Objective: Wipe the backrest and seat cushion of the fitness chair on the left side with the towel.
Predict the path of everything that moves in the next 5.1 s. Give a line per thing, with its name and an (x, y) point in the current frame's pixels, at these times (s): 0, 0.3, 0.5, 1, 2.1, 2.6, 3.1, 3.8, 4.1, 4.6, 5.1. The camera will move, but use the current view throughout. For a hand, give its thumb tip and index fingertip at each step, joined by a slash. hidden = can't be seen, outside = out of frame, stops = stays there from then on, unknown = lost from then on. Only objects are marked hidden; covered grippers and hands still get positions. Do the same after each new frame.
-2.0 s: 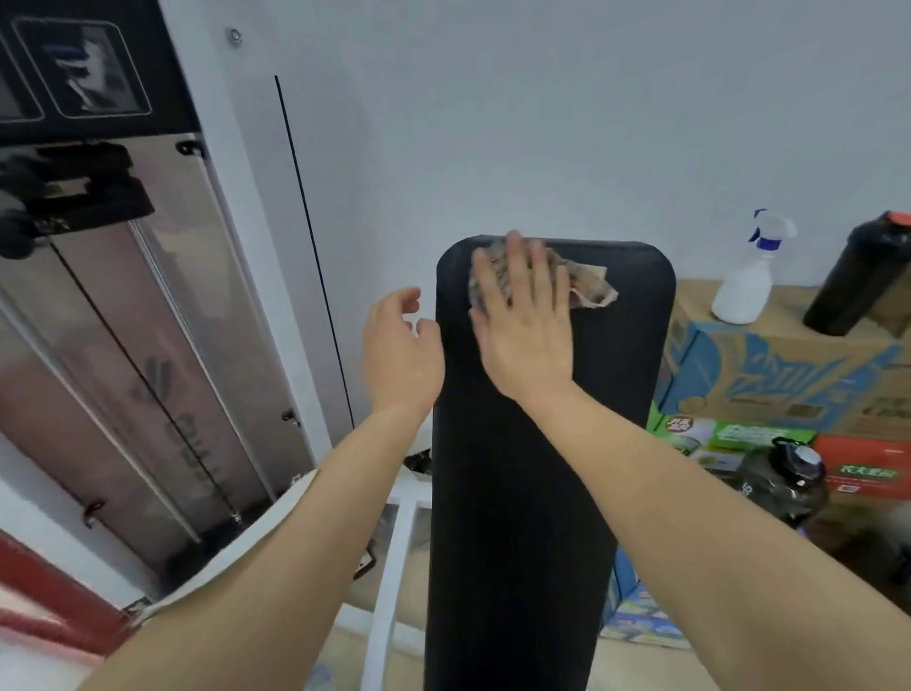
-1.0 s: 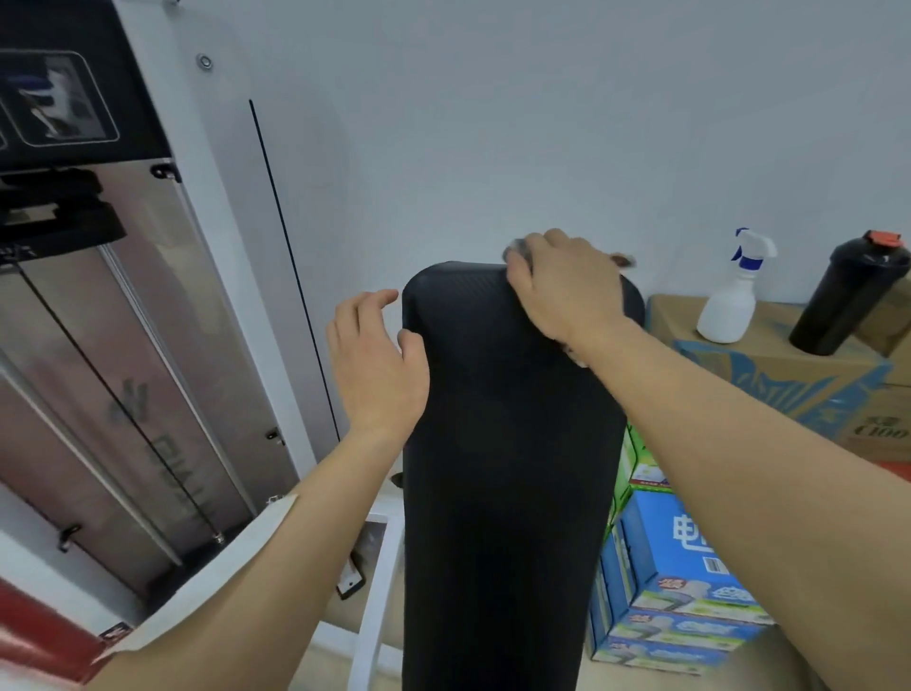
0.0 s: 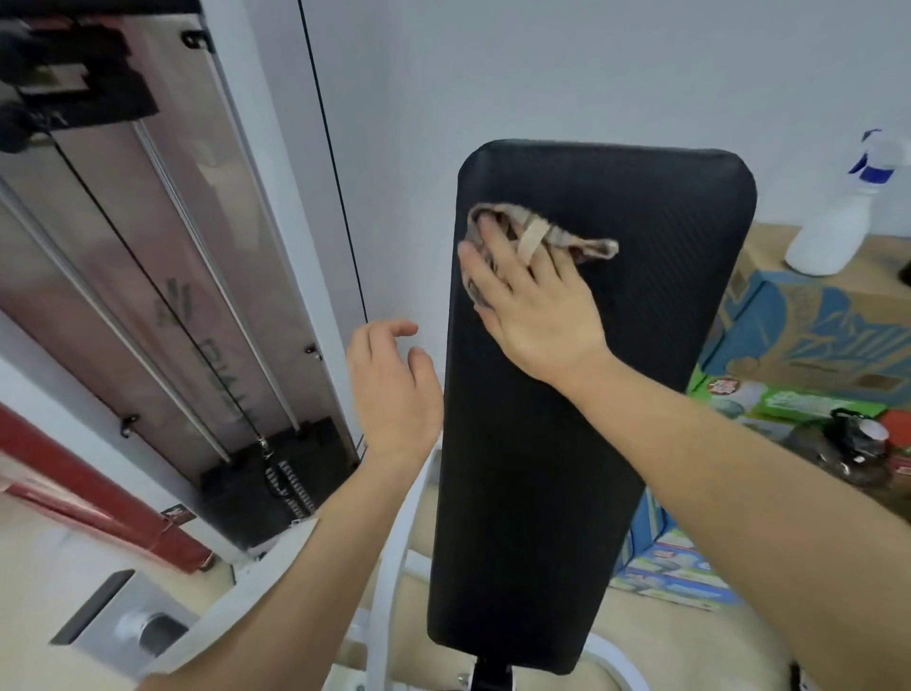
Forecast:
striped brown towel: (530, 242) (512, 418) (629, 233) (593, 447) (535, 284) (473, 549) (602, 388) (565, 484) (535, 511) (460, 629) (552, 599)
left hand: (413, 348)/(414, 328) (430, 410)/(442, 403) (467, 367)/(483, 358) (491, 433)/(505, 425) (427, 465)/(444, 457) (428, 570)/(438, 569) (463, 526)/(476, 522) (472, 593)/(484, 590) (443, 601)/(456, 599) (411, 663)/(420, 660) (449, 650)/(458, 647)
right hand: (482, 295)/(475, 235) (518, 455)/(477, 423) (585, 285)/(570, 229) (585, 485)/(549, 450) (491, 330)/(480, 272) (482, 581)/(438, 556) (558, 417)/(554, 367) (536, 503)/(528, 464) (501, 532)/(494, 499) (473, 652)/(433, 638) (538, 615)/(518, 587)

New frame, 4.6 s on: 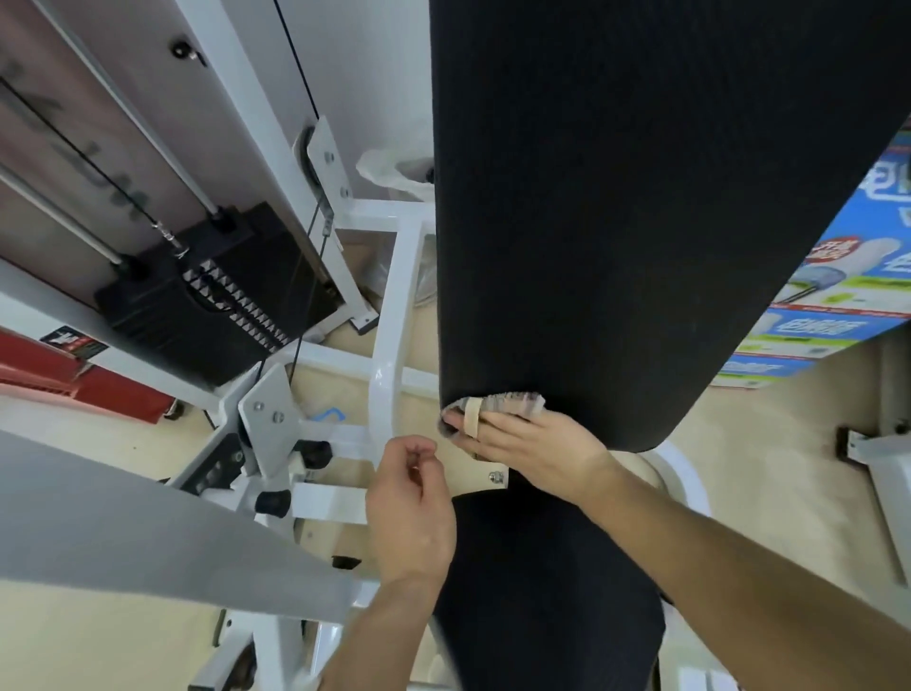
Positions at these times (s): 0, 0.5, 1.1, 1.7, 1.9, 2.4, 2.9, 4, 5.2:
striped brown towel: (491, 412) (651, 338) outside (592, 358) (584, 137) (562, 430) (627, 505) (570, 467) hidden
left hand: (423, 458)/(437, 451) (483, 430)/(498, 423) (533, 335)/(561, 324) (460, 464)/(477, 454) (442, 412)/(461, 401) (429, 501)/(441, 489) (578, 521)/(585, 539) (552, 468)/(568, 469) unknown
right hand: (513, 438)/(453, 427) (619, 371)/(593, 325) outside (592, 391)/(537, 362) (524, 217)/(486, 125) (581, 478)/(525, 459) (650, 482)/(689, 461) (600, 458)/(570, 442) unknown

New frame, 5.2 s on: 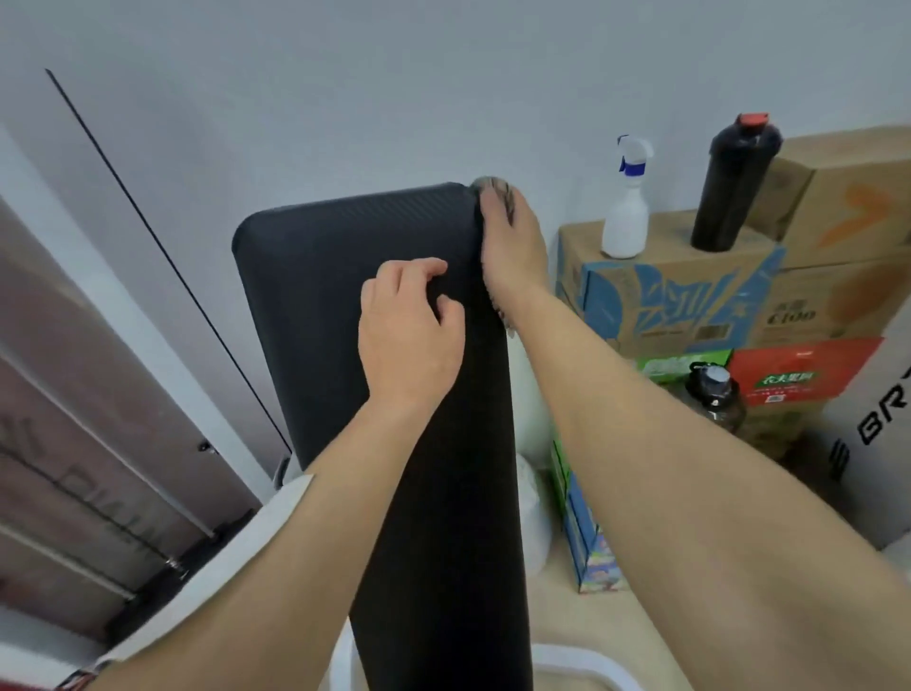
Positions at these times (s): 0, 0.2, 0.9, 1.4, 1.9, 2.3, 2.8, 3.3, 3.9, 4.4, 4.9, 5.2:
striped brown towel: (497, 199) (513, 345) (509, 450) (508, 484) (513, 501) (520, 593) outside outside outside outside (357, 664) (324, 565)
left hand: (441, 292)/(439, 260) (435, 349)/(437, 316) (459, 466)/(473, 442) (459, 518)/(471, 495) (479, 568)/(492, 543) (494, 660)/(508, 631) outside outside outside (355, 690)/(377, 680) (347, 656)/(370, 661) (319, 565)/(337, 576)
right hand: (488, 192)/(468, 208) (519, 340)/(498, 337) (525, 430)/(507, 419) (528, 464)/(519, 449) (527, 483)/(521, 465) (531, 559)/(516, 542) (538, 667)/(515, 663) outside outside outside outside (394, 644)/(379, 664)

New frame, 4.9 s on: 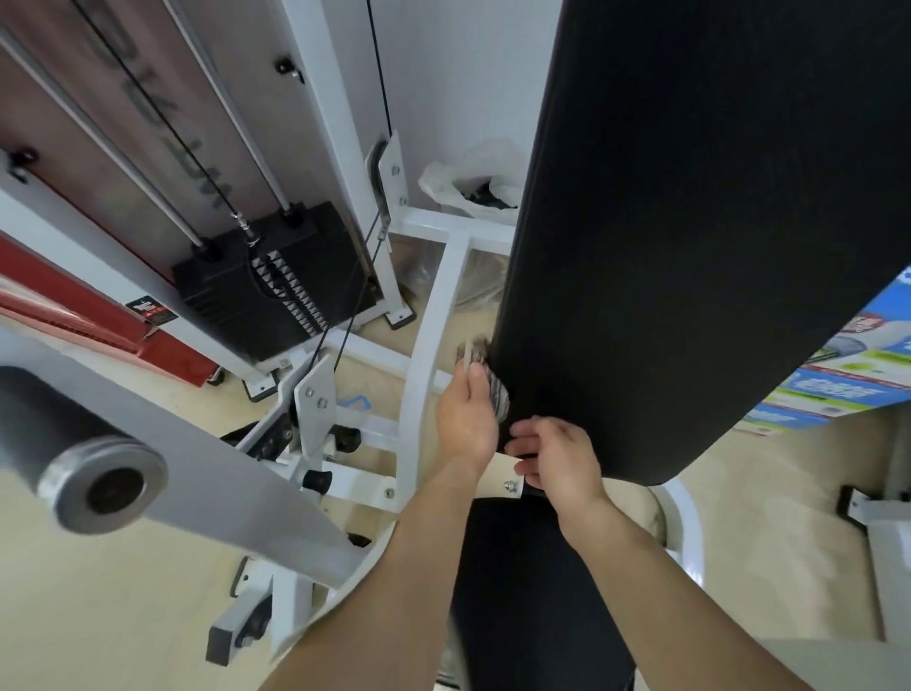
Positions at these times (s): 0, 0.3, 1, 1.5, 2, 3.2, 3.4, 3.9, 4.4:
striped brown towel: (484, 375) (512, 199) outside outside outside hidden hidden outside outside
left hand: (474, 361)/(498, 377) (501, 197)/(532, 223) outside outside unknown
right hand: (537, 425)/(511, 430) (577, 359)/(544, 376) outside outside unknown

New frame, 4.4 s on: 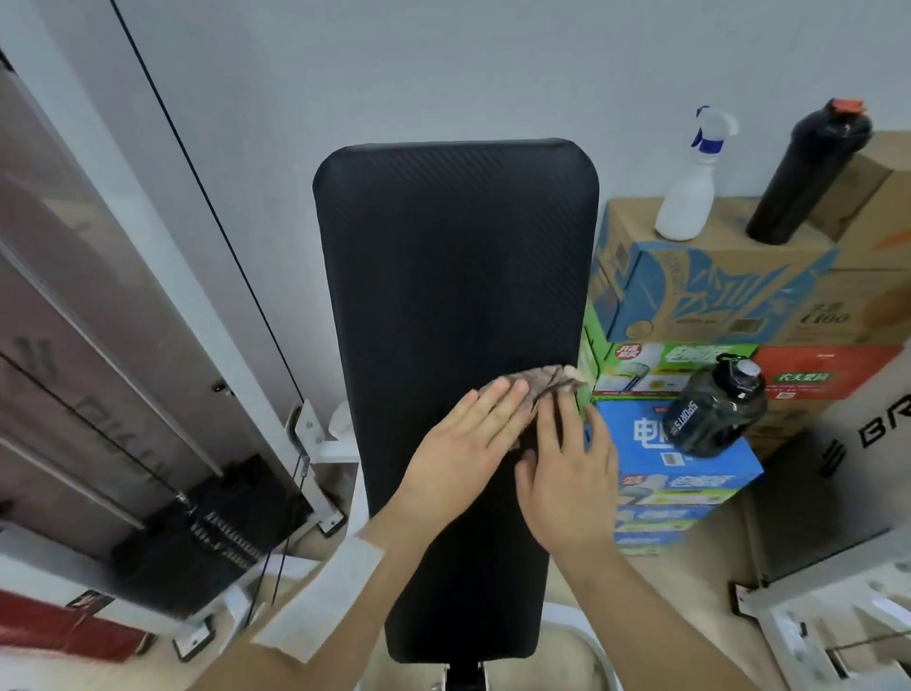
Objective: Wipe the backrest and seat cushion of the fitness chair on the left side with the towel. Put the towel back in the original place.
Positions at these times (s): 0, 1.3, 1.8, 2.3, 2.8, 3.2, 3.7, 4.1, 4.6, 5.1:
striped brown towel: (544, 390) outside outside hidden outside hidden hidden hidden outside outside
left hand: (491, 444)/(519, 396) outside outside outside outside unknown
right hand: (532, 462)/(551, 404) (651, 640)/(656, 647) outside unknown

